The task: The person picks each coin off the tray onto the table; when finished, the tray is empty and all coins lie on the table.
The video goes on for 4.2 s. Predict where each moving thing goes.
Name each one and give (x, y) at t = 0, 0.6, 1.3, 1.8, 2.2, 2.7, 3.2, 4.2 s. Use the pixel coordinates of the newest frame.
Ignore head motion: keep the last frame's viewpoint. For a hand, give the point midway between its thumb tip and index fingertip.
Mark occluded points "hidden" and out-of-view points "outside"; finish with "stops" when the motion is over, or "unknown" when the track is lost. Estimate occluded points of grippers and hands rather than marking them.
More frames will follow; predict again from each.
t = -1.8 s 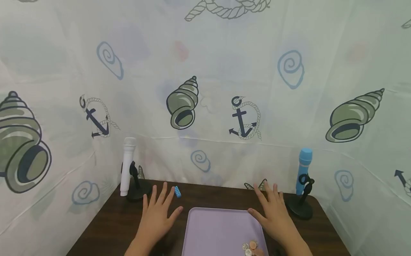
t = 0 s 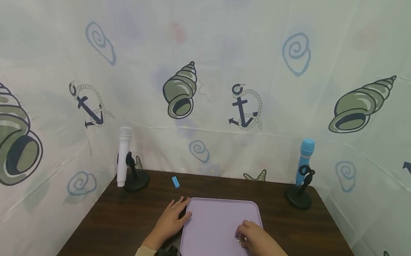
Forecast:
silver coin: hidden hidden (288, 212) (288, 213) (283, 216) (280, 217) (280, 218) (278, 215)
right hand: (234, 241) (236, 237) (283, 204) (282, 209) (277, 213) (276, 215) (275, 216) (272, 214)

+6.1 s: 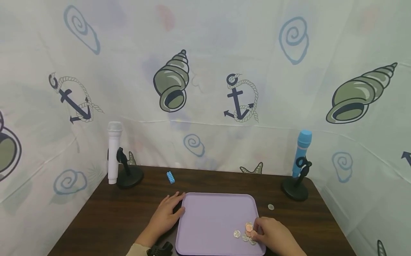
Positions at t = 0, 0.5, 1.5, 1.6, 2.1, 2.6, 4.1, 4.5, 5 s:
copper coin: (253, 234) (248, 226) (284, 199) (285, 198) (280, 203) (279, 206) (273, 206) (275, 207) (275, 208)
right hand: (247, 235) (245, 221) (280, 197) (280, 197) (275, 200) (274, 204) (268, 205) (270, 205) (275, 200)

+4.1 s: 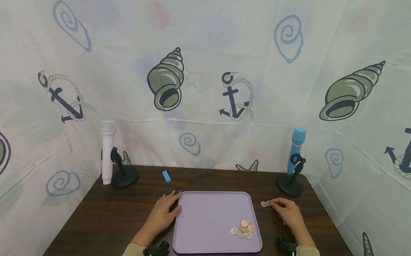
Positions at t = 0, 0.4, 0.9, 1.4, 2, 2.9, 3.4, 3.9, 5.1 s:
copper coin: (244, 223) (244, 223) (244, 223) (244, 223) (243, 224) (272, 199) (285, 200) (283, 203) (275, 205)
right hand: (264, 202) (265, 203) (270, 197) (236, 219) (235, 226) (265, 197) (279, 198) (277, 201) (272, 203)

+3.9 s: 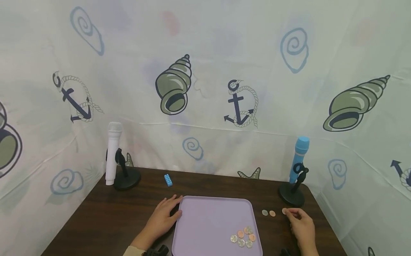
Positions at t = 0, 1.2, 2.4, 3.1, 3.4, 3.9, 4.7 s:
silver coin: (249, 244) (249, 244) (249, 244) hidden hidden hidden (261, 211)
right hand: (279, 209) (273, 211) (258, 213) (238, 237) (237, 239) (240, 240) (255, 211)

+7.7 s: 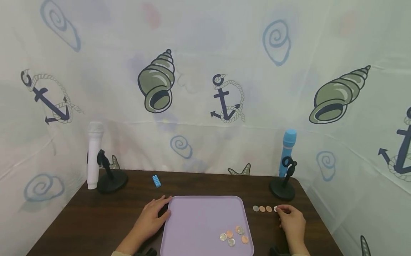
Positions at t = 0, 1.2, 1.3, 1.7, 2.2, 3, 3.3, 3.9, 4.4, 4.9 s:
right hand: (272, 208) (271, 185) (254, 194) (215, 222) (218, 234) (219, 239) (221, 241) (223, 236) (226, 237) (230, 237)

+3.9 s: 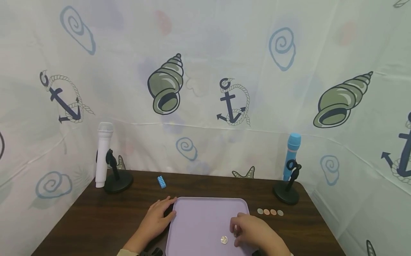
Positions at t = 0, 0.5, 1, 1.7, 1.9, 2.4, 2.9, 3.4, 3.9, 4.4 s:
silver coin: hidden hidden hidden (259, 203) (289, 203) (293, 211) (290, 212) stops
right hand: (228, 237) (231, 238) (235, 238) (254, 203) (282, 202) (288, 209) (286, 211) (284, 213) (287, 211) (267, 217)

